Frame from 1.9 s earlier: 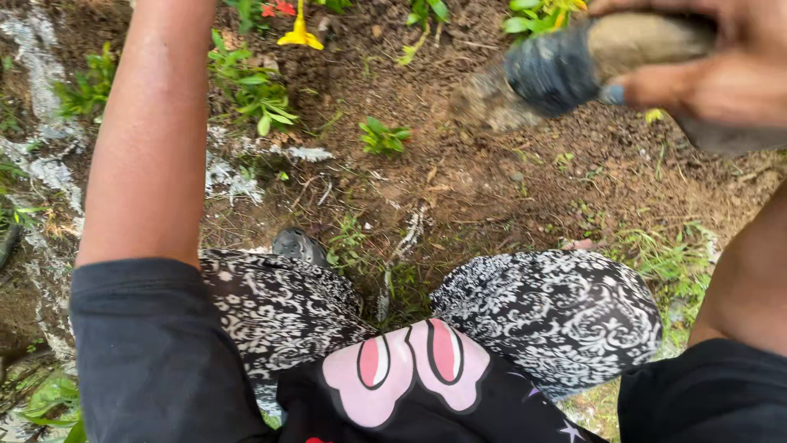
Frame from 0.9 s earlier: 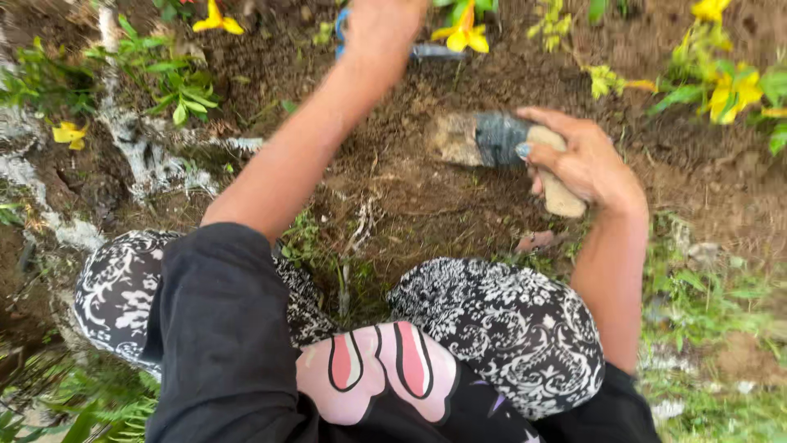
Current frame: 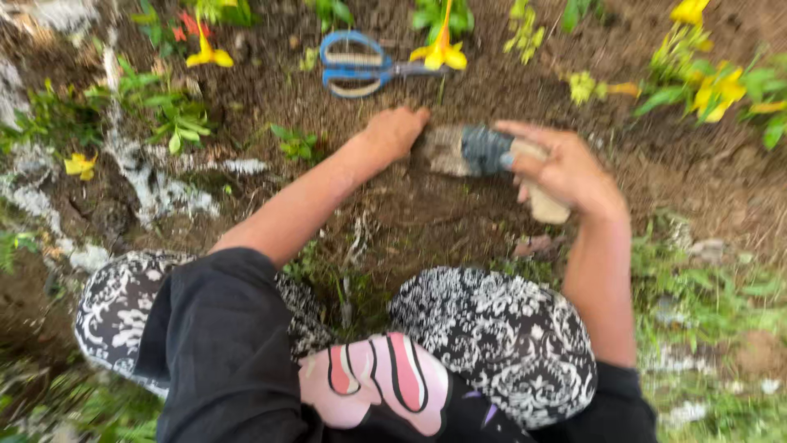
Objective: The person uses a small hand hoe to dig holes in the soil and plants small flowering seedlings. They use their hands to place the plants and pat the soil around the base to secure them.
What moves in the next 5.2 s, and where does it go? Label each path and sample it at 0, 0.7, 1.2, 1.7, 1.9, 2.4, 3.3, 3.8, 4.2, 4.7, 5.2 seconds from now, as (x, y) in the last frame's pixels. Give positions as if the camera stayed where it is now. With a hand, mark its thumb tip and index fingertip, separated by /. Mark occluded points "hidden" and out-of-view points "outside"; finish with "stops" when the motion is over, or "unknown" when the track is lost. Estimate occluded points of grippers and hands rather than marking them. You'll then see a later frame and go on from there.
hand hoe with taped wooden handle: (492, 151) (528, 166) (489, 149) (482, 151) (494, 138) (539, 145) (541, 147) (495, 142) (582, 141) (511, 147) (501, 153)
left hand: (402, 137)/(416, 116) (386, 143)/(392, 133) (384, 138)/(394, 114) (390, 145)/(396, 106) (391, 138)/(398, 107) (391, 133)/(389, 127) (386, 130)/(400, 119) (387, 128)/(392, 112) (379, 122)/(389, 114) (385, 126)/(403, 109) (384, 152)/(402, 128)
right hand: (506, 162)/(494, 122) (531, 171)/(513, 124) (514, 158)/(501, 121) (493, 155)/(485, 112) (516, 148)/(508, 114) (545, 156)/(533, 105) (545, 161)/(532, 105) (518, 149)/(507, 121) (589, 164)/(585, 103) (542, 160)/(534, 129) (522, 152)/(507, 130)

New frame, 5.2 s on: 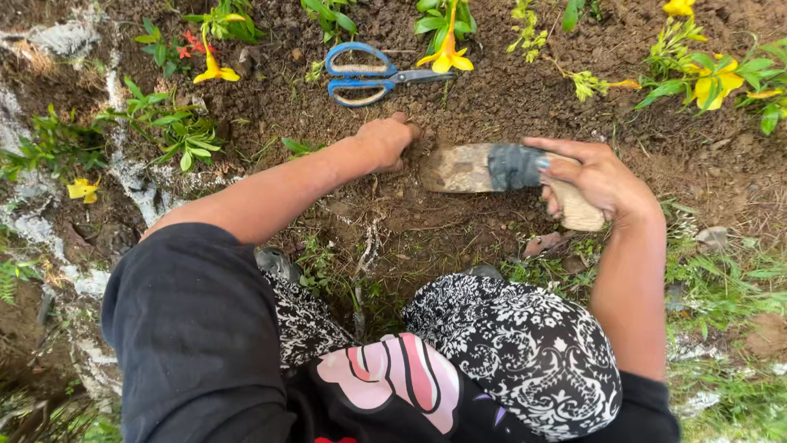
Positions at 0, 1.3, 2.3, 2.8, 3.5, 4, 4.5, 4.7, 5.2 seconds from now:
hand hoe with taped wooden handle: (516, 167) (568, 166) (526, 161) (506, 167) (522, 171) (572, 168) (515, 177) (523, 178) (524, 177)
left hand: (393, 162)/(410, 137) (397, 145)/(402, 142) (389, 163)/(403, 151) (396, 155)/(402, 149) (400, 168)/(403, 155) (399, 163)/(411, 154) (429, 185)/(439, 145) (446, 173)/(450, 151) (440, 154)/(457, 153)
right hand: (539, 168)/(522, 144) (606, 197)/(591, 147) (526, 177)/(514, 129) (541, 187)/(532, 153) (557, 173)/(541, 152) (580, 185)/(565, 132) (546, 199)/(535, 158) (557, 214)/(540, 168) (559, 221)/(542, 171)

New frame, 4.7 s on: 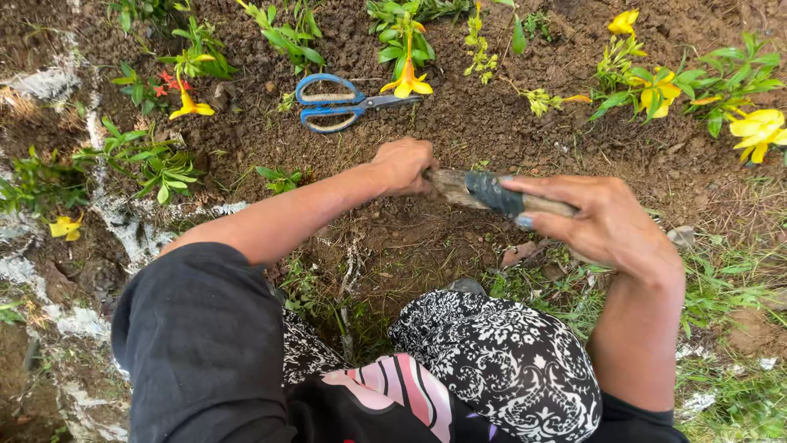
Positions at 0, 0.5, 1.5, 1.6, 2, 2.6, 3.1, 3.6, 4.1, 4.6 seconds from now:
hand hoe with taped wooden handle: (494, 193) (493, 192) (513, 185) (548, 178) (525, 161) (554, 140) (496, 156) (472, 148) (472, 164) (481, 135)
blue-handled scissors: (358, 103) (358, 103) (358, 103) (358, 103) (368, 115) (404, 180) (401, 124) (331, 37) (383, 19) outside
left hand: (428, 195)/(430, 175) (422, 178)/(437, 176) (390, 140)/(400, 127) (385, 126)/(398, 108) (378, 120)/(382, 113) (417, 190)/(419, 188) (405, 129)/(417, 122) (364, 56)/(365, 43) (351, 46)/(358, 45) (309, 82)/(312, 89)
right hand: (528, 224)/(508, 183) (528, 229)/(508, 185) (556, 197)/(547, 170) (587, 198)/(579, 163) (555, 164)/(545, 145) (572, 147)/(562, 112) (530, 169)/(520, 141) (506, 156)/(495, 135) (505, 168)/(494, 144) (506, 155)/(500, 108)

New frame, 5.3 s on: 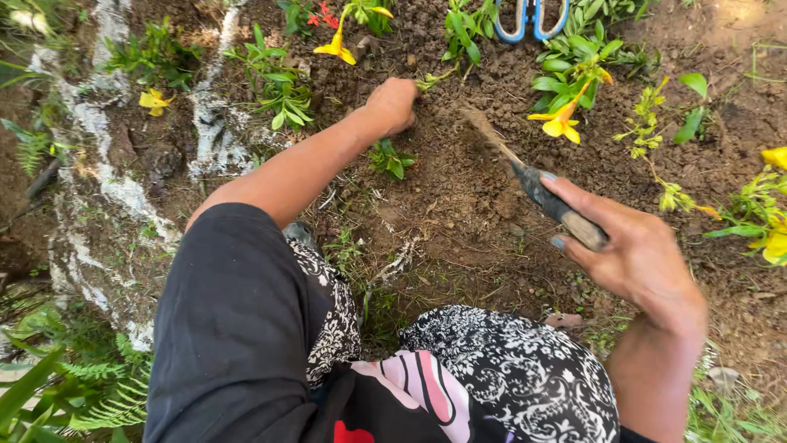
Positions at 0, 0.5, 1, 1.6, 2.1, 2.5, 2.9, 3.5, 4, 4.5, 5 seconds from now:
hand hoe with taped wooden handle: (539, 188) (502, 168) (452, 159) (449, 151) (491, 153) (545, 234) (649, 279) (613, 284) (655, 306) (676, 321) (623, 332)
left hand: (404, 114)/(408, 104) (392, 105)/(402, 90) (379, 98)/(382, 75) (374, 90)/(376, 68) (394, 71)/(402, 69) (486, 142)/(490, 138) (523, 159)/(524, 156) (525, 187)/(540, 164) (539, 207)/(566, 178) (581, 221)/(584, 194) (561, 242)/(569, 211)
right hand: (550, 242)/(540, 170) (512, 212)/(513, 161) (484, 207)/(454, 168) (483, 197)/(450, 155) (514, 207)/(511, 148) (588, 287)/(543, 238) (651, 320)/(680, 276) (620, 333)/(636, 291) (676, 363)/(666, 309) (659, 376)/(712, 337) (642, 360)/(647, 336)

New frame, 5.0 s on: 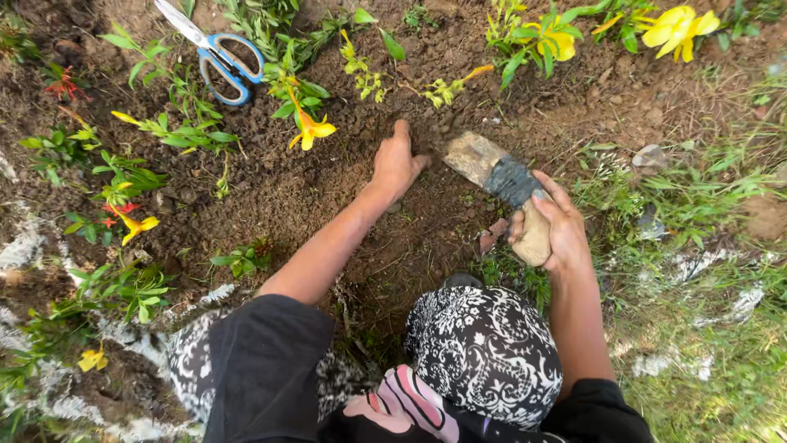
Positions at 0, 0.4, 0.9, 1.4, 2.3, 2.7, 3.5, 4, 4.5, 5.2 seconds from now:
hand hoe with taped wooden handle: (512, 182) (608, 173) (564, 188) (558, 182) (551, 178) (700, 194) (687, 192) (563, 188) (594, 157) (544, 188)
left hand: (423, 157)/(404, 131) (453, 136)/(448, 119) (470, 141)/(469, 112) (480, 124)/(482, 104) (478, 122)/(477, 100) (485, 133)/(489, 127) (466, 135)/(482, 117) (471, 135)/(477, 124) (447, 134)/(461, 119) (428, 144)/(439, 127)
right hand: (538, 191)/(534, 167) (626, 207)/(629, 150) (602, 206)/(596, 183) (585, 207)/(589, 173) (574, 200)/(580, 167) (736, 236)/(740, 187) (711, 224)/(716, 182) (595, 208)/(594, 184) (622, 181)/(631, 151) (575, 198)/(561, 176)

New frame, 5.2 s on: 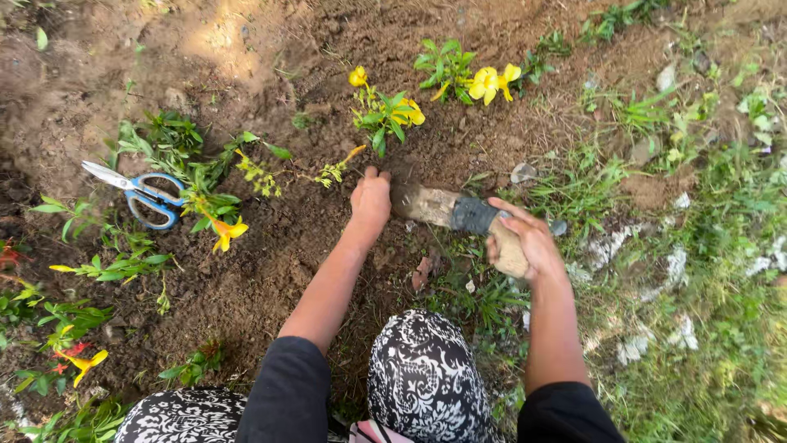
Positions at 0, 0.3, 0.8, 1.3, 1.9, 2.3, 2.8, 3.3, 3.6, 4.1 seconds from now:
hand hoe with taped wooden handle: (473, 217) (473, 216) (448, 222) (492, 208) (423, 230) (422, 222) (447, 222) (418, 218) (396, 233) (410, 220)
left hand: (377, 196)/(384, 180) (372, 200)/(379, 190) (360, 202)/(364, 186) (348, 213)/(356, 194) (387, 243)/(390, 212) (377, 206)/(395, 200) (352, 197)/(354, 191) (347, 203)/(353, 186) (331, 232)/(332, 202) (360, 205)/(370, 189)
right hand: (501, 220)/(487, 204) (509, 228)/(498, 209) (471, 223)/(461, 205) (514, 218)/(501, 191) (454, 250)/(438, 214) (450, 252)/(427, 218) (461, 251)/(434, 209) (457, 252)/(423, 209) (428, 265)/(391, 233) (452, 247)/(410, 219)

